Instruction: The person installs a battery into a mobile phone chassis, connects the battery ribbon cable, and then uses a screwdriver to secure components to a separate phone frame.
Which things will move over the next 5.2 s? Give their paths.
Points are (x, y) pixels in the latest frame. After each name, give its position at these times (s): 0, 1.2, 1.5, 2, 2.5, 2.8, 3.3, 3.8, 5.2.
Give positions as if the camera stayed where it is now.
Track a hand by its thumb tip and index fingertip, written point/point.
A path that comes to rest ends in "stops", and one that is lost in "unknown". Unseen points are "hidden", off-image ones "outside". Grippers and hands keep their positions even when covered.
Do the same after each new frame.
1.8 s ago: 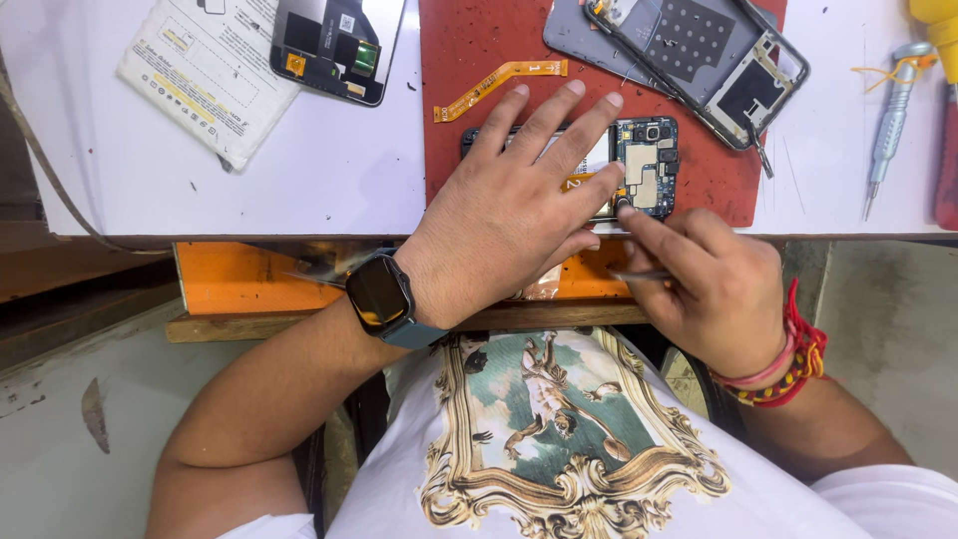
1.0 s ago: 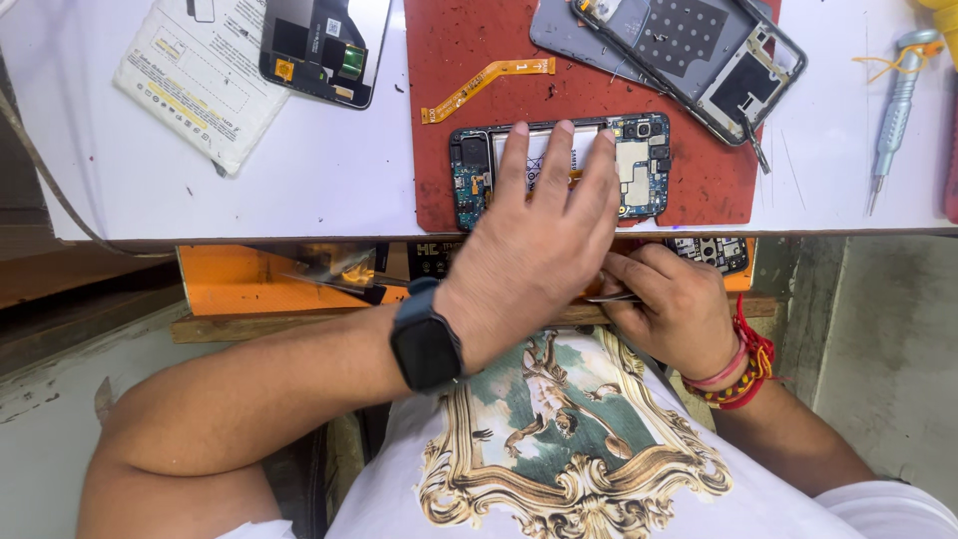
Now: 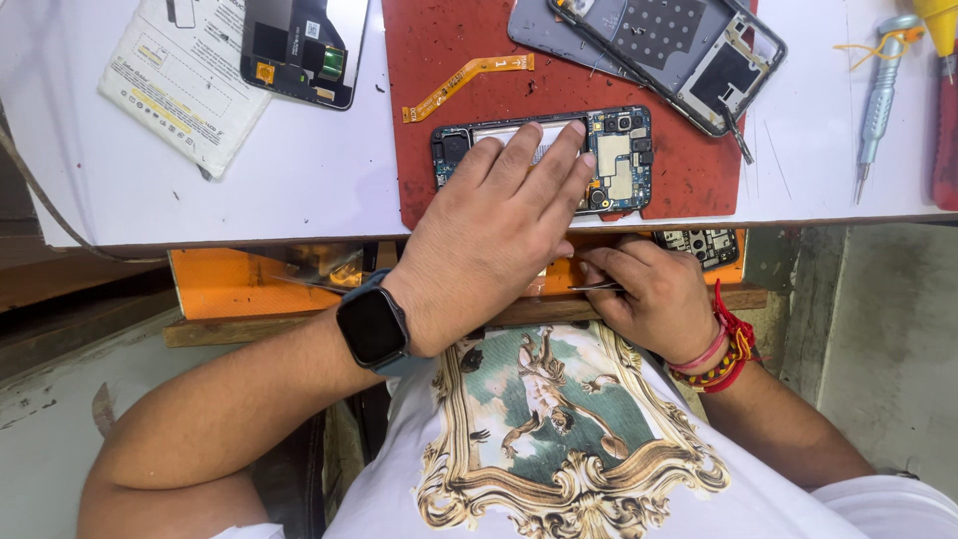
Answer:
left hand: (565, 247)/(579, 155) (557, 225)/(581, 153) (562, 248)/(578, 152) (550, 226)/(580, 152) (565, 233)/(559, 175) (568, 235)/(561, 187) (562, 227)/(585, 161) (560, 226)/(582, 161) (456, 256)/(438, 189)
right hand: (592, 276)/(587, 256) (592, 279)/(585, 256) (589, 277)/(585, 257) (588, 275)/(583, 257) (590, 282)/(591, 257) (588, 280)/(591, 259) (585, 274)/(584, 256) (584, 271)/(583, 255) (573, 287)/(563, 264)

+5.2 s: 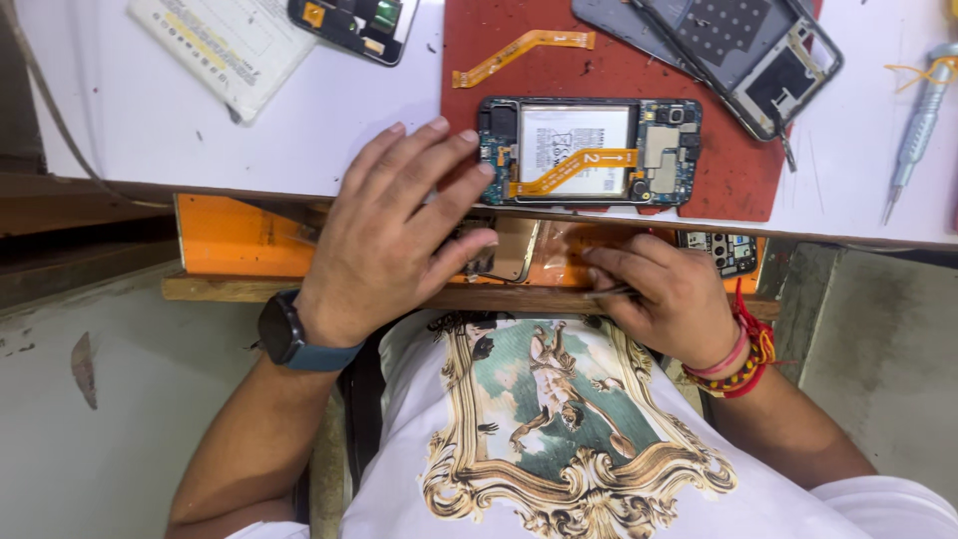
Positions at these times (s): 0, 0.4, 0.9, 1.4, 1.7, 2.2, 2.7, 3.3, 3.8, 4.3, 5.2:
metal tweezers: (611, 292) (555, 281) (535, 251) (505, 264) (525, 270) (546, 319) (549, 213) (555, 41) (549, 40) (554, 53) (640, 123)
orange ribbon cable marked 1: (519, 45) (519, 45) (519, 45) (519, 45) (519, 45) (519, 45) (519, 45) (522, 70) (525, 67) (533, 84) (582, 164)
left hand: (493, 238)/(484, 167) (486, 231)/(484, 176) (479, 225)/(486, 176) (479, 225)/(485, 175) (479, 226)/(485, 177) (481, 232)/(502, 183) (491, 231)/(502, 170) (497, 232)/(493, 163) (493, 232)/(495, 164) (494, 234)/(491, 162) (496, 229)/(509, 176)
right hand: (597, 280)/(591, 257) (534, 267)/(525, 216) (533, 252)/(502, 191) (523, 245)/(500, 194) (529, 260)/(509, 203) (544, 312)/(527, 281) (575, 141)/(583, 106) (554, 69)/(564, 51) (546, 81)/(563, 48) (560, 87)/(587, 64) (622, 164)/(608, 140)

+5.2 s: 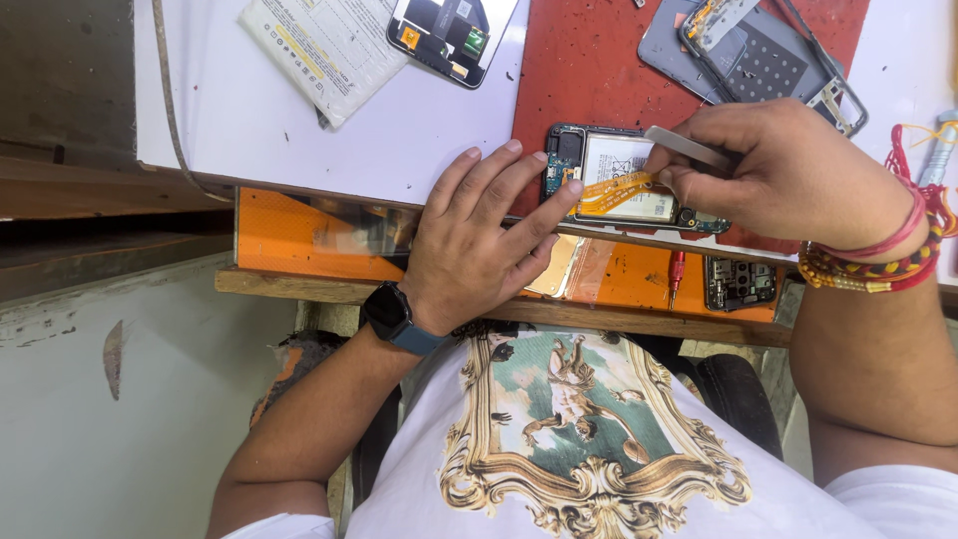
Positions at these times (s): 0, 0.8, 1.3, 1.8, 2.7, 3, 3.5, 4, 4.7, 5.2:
metal tweezers: (693, 148) (616, 219) (707, 57) (613, 69) stops
orange ribbon cable marked 1: (635, 181) (639, 161) (634, 158) (603, 178) (623, 187) (615, 188) (614, 185) (612, 185) (616, 170) (616, 171)
left hand: (550, 234)/(576, 184) (551, 233)/(575, 190) (550, 232)/(576, 188) (549, 233)/(574, 192) (548, 230)/(570, 187) (549, 234)/(567, 184) (547, 235)/(550, 176) stops
right hand: (677, 184)/(662, 162) (630, 212)/(598, 172) (712, 97)/(718, 45) (620, 139)/(591, 108) (613, 224)/(584, 188) (616, 225)/(578, 188) (611, 219)/(579, 191) (609, 225)/(584, 190) stops

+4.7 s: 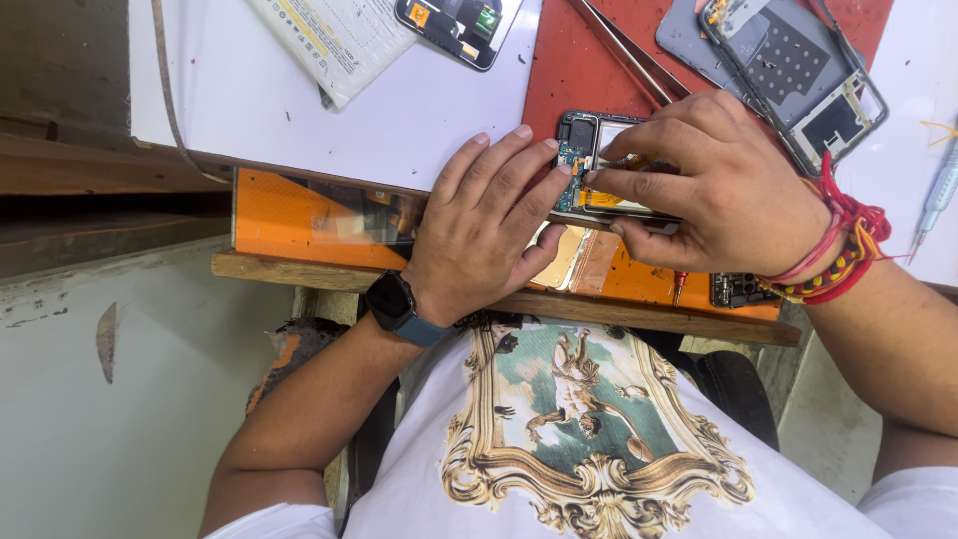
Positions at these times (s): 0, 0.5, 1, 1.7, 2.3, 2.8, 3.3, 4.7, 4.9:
orange ribbon cable marked 1: (632, 162) (631, 162) (634, 165) (642, 160) (649, 156) (649, 156) (657, 154) hidden (684, 159)
left hand: (558, 225)/(566, 165) (559, 226)/(566, 165) (562, 226)/(567, 164) (563, 225)/(567, 165) (556, 223)/(582, 168) (597, 250)/(613, 192) (656, 260)/(698, 148) (661, 256)/(685, 146) (660, 257)/(694, 161)
right hand: (624, 221)/(599, 180) (625, 215)/(599, 177) (623, 219)/(599, 177) (608, 221)/(593, 182) (718, 177)/(729, 148) (813, 232)/(821, 226) (808, 228)/(819, 221) (803, 228)/(814, 221) (800, 226)/(811, 222)

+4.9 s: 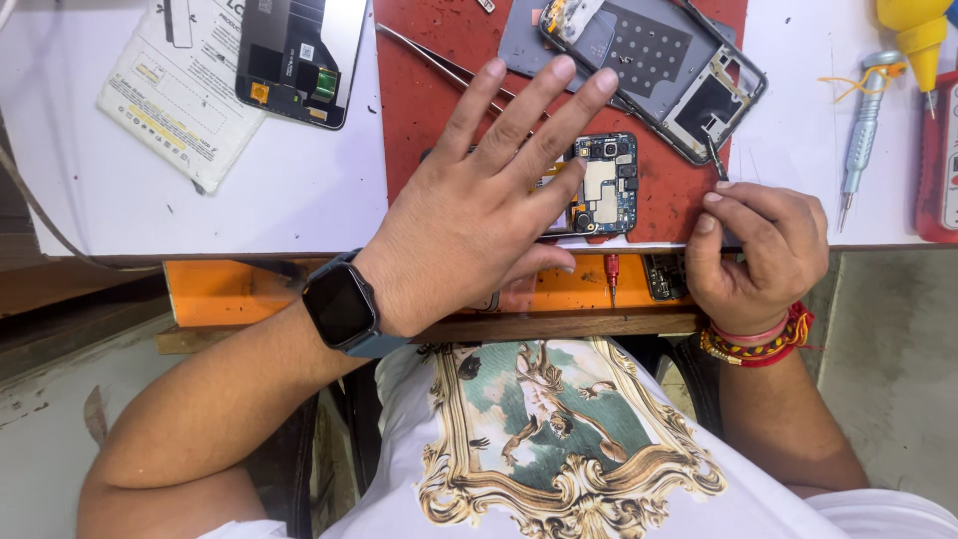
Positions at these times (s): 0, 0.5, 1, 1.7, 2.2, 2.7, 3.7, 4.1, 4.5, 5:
orange ribbon cable marked 1: (557, 166) (567, 164) (577, 163) (527, 173) stops
grey phone mid-frame: (653, 67) (653, 67) (653, 67) (653, 67) (653, 67) (653, 67) (825, 39) (685, 112) (516, 177) (473, 285)
small black strip: (716, 159) (716, 159) (716, 159) (716, 159) (716, 159) (716, 159) hidden hidden (694, 218) (642, 254)
left hand: (561, 266)/(566, 166) (570, 261)/(559, 175) (586, 266)/(601, 166) (572, 245)/(602, 169) (575, 256)/(601, 171) (581, 243)/(603, 162) (596, 265)/(602, 165) (595, 291)/(531, 146) (486, 229)/(512, 204) (462, 226)/(480, 204)
right hand: (707, 206)/(714, 200) (706, 203)/(714, 199) (710, 205)/(714, 197) (625, 240)/(653, 190) (638, 218)/(666, 177) (703, 173)/(738, 127) (929, 152)/(844, 86) (848, 179)/(709, 182) (719, 235)/(663, 206) (658, 275)/(656, 259)

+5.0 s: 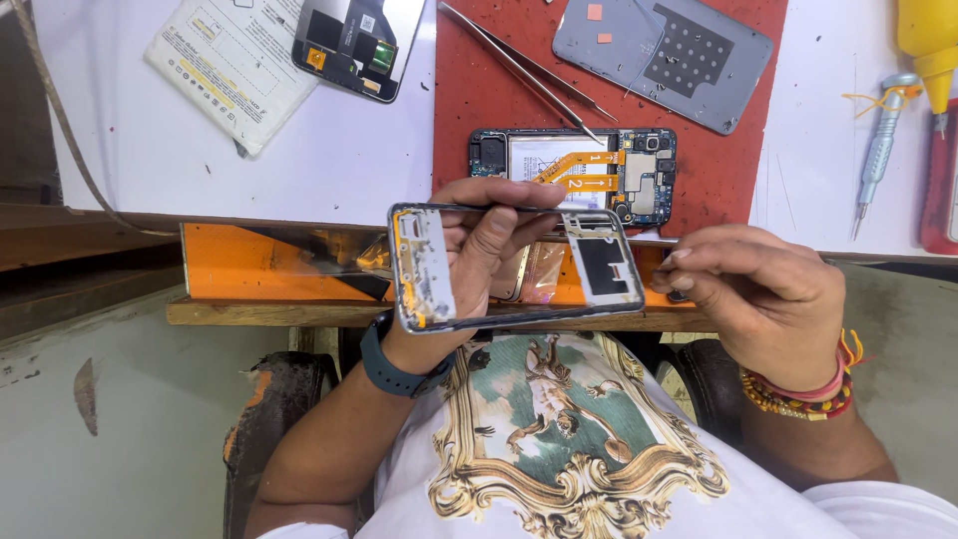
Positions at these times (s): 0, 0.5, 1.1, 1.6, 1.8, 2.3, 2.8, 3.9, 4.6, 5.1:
grey phone mid-frame: (516, 266) (512, 261) (590, 195) (581, 187) stops
small black strip: (669, 252) (727, 152) stops
red electric screwdriver: (942, 180) (942, 180) (942, 180) (947, 145) (948, 136) (928, 190) (688, 379) (608, 347) (608, 336) (602, 345)
left hand: (505, 210)/(523, 190) (511, 210)/(523, 194) (365, 186)/(327, 125) (500, 264)/(457, 126) (506, 265)/(482, 114) (510, 258)/(488, 117) (513, 260)/(488, 120) (515, 263)/(479, 118) stops
right hand: (682, 272)/(682, 257) (731, 215)/(742, 159) (650, 259)/(679, 152) (899, 175)/(912, 151) (930, 188)/(910, 169) (911, 184)/(920, 173) (739, 344)/(642, 292) (609, 285)/(558, 260) (613, 277)/(570, 244) (602, 293)/(559, 257)

